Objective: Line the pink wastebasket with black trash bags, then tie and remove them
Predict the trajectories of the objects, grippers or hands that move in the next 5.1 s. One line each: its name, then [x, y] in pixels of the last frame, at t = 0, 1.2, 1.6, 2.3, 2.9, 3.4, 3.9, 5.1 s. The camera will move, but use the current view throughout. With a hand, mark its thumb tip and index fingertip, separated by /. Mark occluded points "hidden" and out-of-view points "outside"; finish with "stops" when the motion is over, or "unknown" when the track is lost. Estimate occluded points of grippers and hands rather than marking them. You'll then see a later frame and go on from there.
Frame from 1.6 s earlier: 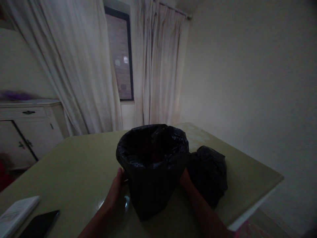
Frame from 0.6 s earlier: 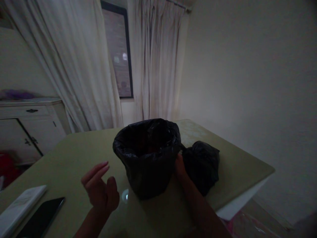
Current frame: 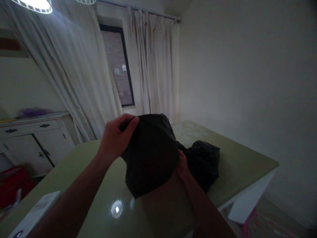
black trash bag: [150, 153] [86, 106] [70, 157] [77, 168] stops
pink plastic wastebasket: hidden [148, 158] [149, 158] [135, 155] [122, 157] [117, 170] [110, 174] [110, 174]
black trash bag with rubbish: [203, 163] [203, 163] [203, 163] [205, 164] [230, 113] [163, 126] [147, 151] [139, 153]
left hand: [139, 120]/[139, 125] [57, 86]/[83, 95] [109, 137]/[111, 137] [125, 137]/[128, 145] [128, 140]/[123, 153] [130, 146]/[122, 158] [133, 141]/[133, 138] [126, 142]/[129, 138]
right hand: [172, 152]/[171, 149] [169, 153]/[168, 151] [169, 156]/[168, 155] [179, 153]/[181, 149] [234, 88]/[229, 90] [153, 107]/[156, 108] [135, 141]/[131, 134] [143, 166]/[136, 143]

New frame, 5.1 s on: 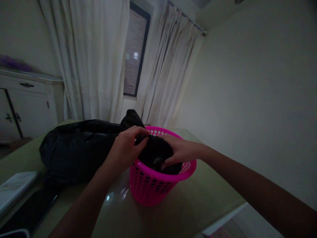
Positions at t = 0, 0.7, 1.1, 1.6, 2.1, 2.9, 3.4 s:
black trash bag with rubbish: [156, 153] [159, 158] [158, 158] [159, 164] [157, 161] [158, 168] [166, 173]
left hand: [147, 138]/[150, 135] [150, 142]/[152, 140] [150, 142]/[152, 141] [150, 146]/[151, 143] [147, 139]/[146, 130] unknown
right hand: [161, 170]/[152, 142] [155, 149]/[155, 145] [155, 143]/[158, 142] [153, 150]/[156, 146] [164, 149]/[163, 144] [236, 225]/[221, 213] [250, 190]/[235, 172]

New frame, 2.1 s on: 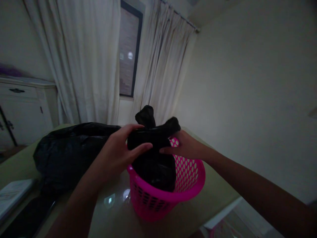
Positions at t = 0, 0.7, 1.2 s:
black trash bag with rubbish: [155, 160] [156, 166] [163, 171]
right hand: [161, 148]/[161, 143] [233, 217]/[219, 207] [245, 182]/[231, 166]

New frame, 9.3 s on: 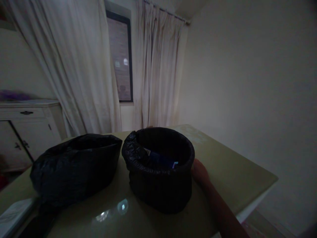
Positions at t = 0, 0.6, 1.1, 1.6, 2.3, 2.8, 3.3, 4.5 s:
pink plastic wastebasket: hidden hidden hidden hidden [162, 203] [160, 209] [152, 189] [145, 204]
black trash bag with rubbish: [159, 171] [159, 169] [162, 168] [162, 168] [161, 165] [158, 161] [156, 151] [159, 144]
right hand: [188, 163]/[187, 159] [188, 163]/[187, 158] [188, 163]/[188, 161] [187, 169]/[182, 168] [192, 165]/[199, 149] [189, 160]/[187, 148] [199, 150]/[190, 152] [215, 92]/[218, 83]

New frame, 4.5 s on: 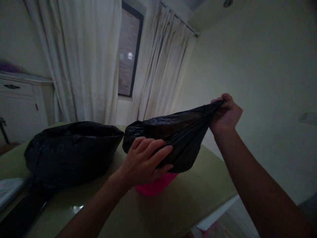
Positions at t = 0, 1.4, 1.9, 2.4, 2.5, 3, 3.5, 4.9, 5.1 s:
pink plastic wastebasket: [156, 185] [160, 172] stops
black trash bag with rubbish: [171, 139] [165, 144] [182, 144] [157, 153] [160, 148] [163, 140] [155, 147] [148, 158] [147, 158]
left hand: [169, 162]/[168, 148] [130, 141]/[129, 144] [142, 220]/[148, 199] [144, 136]/[152, 144] [128, 123]/[137, 141] [139, 129]/[133, 127] [132, 124]/[141, 124] [141, 138]/[151, 127] [143, 127]/[148, 128]
right hand: [219, 104]/[223, 97] [213, 115]/[213, 111] [143, 173]/[119, 151] [147, 158]/[142, 143] [164, 151]/[162, 138] [196, 124]/[188, 113] [163, 110]/[159, 118] [146, 141]/[139, 145] [145, 152]/[139, 149]

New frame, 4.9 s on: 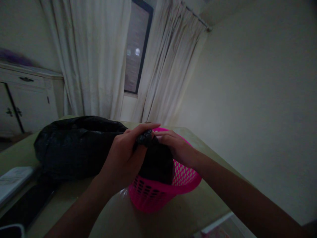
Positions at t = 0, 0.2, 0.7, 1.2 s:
left hand: [148, 138]/[159, 126] [151, 126]/[155, 127] [148, 126]/[152, 128] [147, 124]/[148, 131]
right hand: [153, 141]/[145, 144] [152, 152]/[145, 149] [151, 150]/[156, 134] [170, 145]/[159, 142]

